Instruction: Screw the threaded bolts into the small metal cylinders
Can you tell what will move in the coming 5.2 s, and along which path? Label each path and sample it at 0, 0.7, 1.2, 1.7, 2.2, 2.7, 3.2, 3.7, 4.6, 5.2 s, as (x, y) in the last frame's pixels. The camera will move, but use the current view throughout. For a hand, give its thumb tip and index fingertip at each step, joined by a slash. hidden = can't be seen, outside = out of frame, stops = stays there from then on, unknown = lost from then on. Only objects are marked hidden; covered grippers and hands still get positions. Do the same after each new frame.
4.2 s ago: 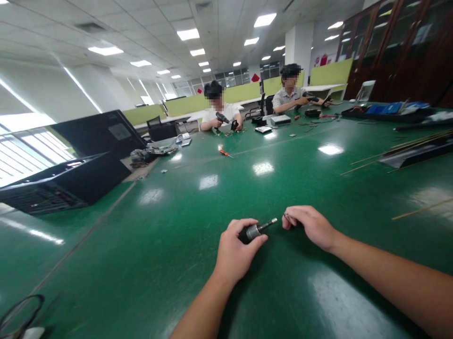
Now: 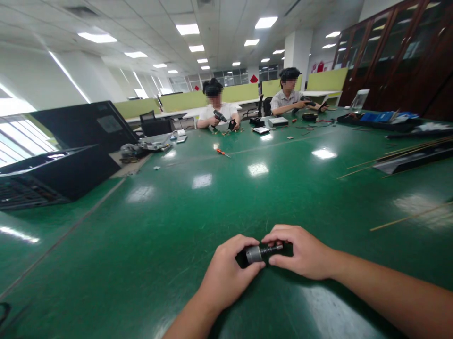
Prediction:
small metal coil spring: (270, 249) (272, 250) (271, 251) (271, 251) (269, 247) (269, 246) (272, 243) (274, 240) stops
left hand: (260, 264)/(261, 249) (262, 264)/(263, 248) (263, 264)/(262, 248) (262, 264)/(262, 248) (261, 261)/(260, 245) (259, 258)/(259, 243) stops
right hand: (272, 262)/(263, 248) (272, 257)/(270, 254) (275, 259)/(271, 254) (274, 258)/(272, 254) (272, 253)/(272, 253) (271, 252)/(274, 254) (270, 249)/(273, 251) (274, 246)/(273, 246) stops

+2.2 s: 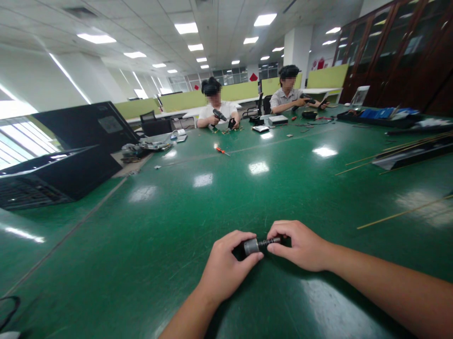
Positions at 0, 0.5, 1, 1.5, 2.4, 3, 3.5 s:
metal cylinder with threaded shaft: (253, 246) (251, 245) (251, 245) (250, 243) (249, 243) (249, 243) (239, 235)
small metal coil spring: (268, 242) (268, 241) (270, 238) (272, 235) (273, 234) (274, 234) (273, 240)
left hand: (260, 255)/(258, 240) (258, 253)/(257, 238) (257, 252)/(256, 238) (256, 251)/(255, 237) (256, 251)/(255, 237) (256, 250)/(254, 237) (248, 239)/(243, 229)
right hand: (270, 248)/(271, 248) (269, 246)/(272, 248) (268, 243)/(272, 246) (272, 241)/(271, 241) (275, 241)/(272, 239) (275, 239)/(272, 237) (271, 244)/(275, 245)

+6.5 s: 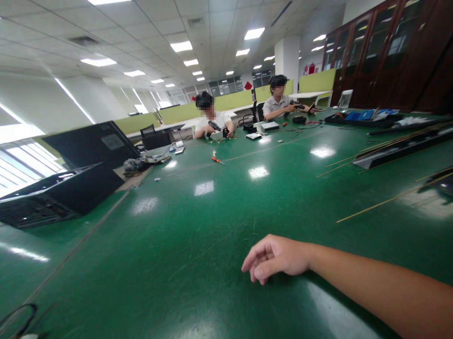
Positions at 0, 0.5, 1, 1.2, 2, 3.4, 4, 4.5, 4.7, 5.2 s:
metal cylinder with threaded shaft: hidden hidden (178, 279) (231, 235) (243, 244) (245, 246) stops
right hand: (256, 282)/(244, 274) (257, 285)/(244, 275) (255, 258)/(246, 246) (261, 234)/(254, 219) (258, 246)/(252, 238) (259, 247)/(257, 244) stops

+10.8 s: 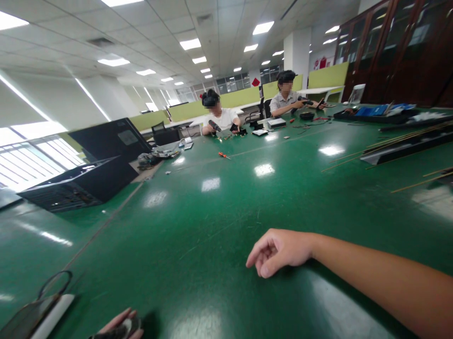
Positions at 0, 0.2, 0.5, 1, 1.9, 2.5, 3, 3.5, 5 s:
metal cylinder with threaded shaft: hidden (175, 276) (242, 218) (245, 228) (246, 228) (246, 231) (246, 230) stops
right hand: (263, 284)/(247, 272) (258, 261)/(246, 250) (267, 227)/(257, 202) (263, 235)/(253, 221) (259, 234)/(258, 231) (257, 232)/(257, 232) (258, 228)/(260, 231) (258, 227)/(260, 228) (258, 228)/(259, 227)

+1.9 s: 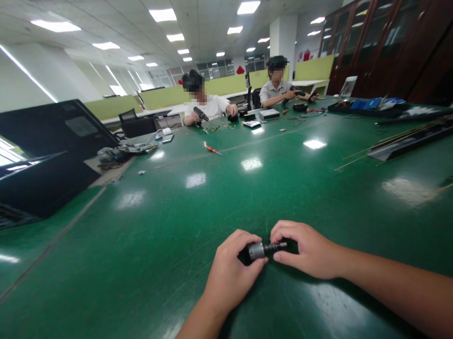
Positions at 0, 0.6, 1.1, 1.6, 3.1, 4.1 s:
left hand: (262, 258)/(263, 246) (263, 262)/(265, 249) (267, 263)/(264, 248) (262, 257)/(260, 238) (261, 258)/(260, 241) (263, 257)/(260, 232)
right hand: (277, 258)/(276, 253) (274, 256)/(274, 255) (276, 250)/(278, 254) (275, 248)/(277, 249) (274, 249)/(276, 248) (277, 242)/(278, 240)

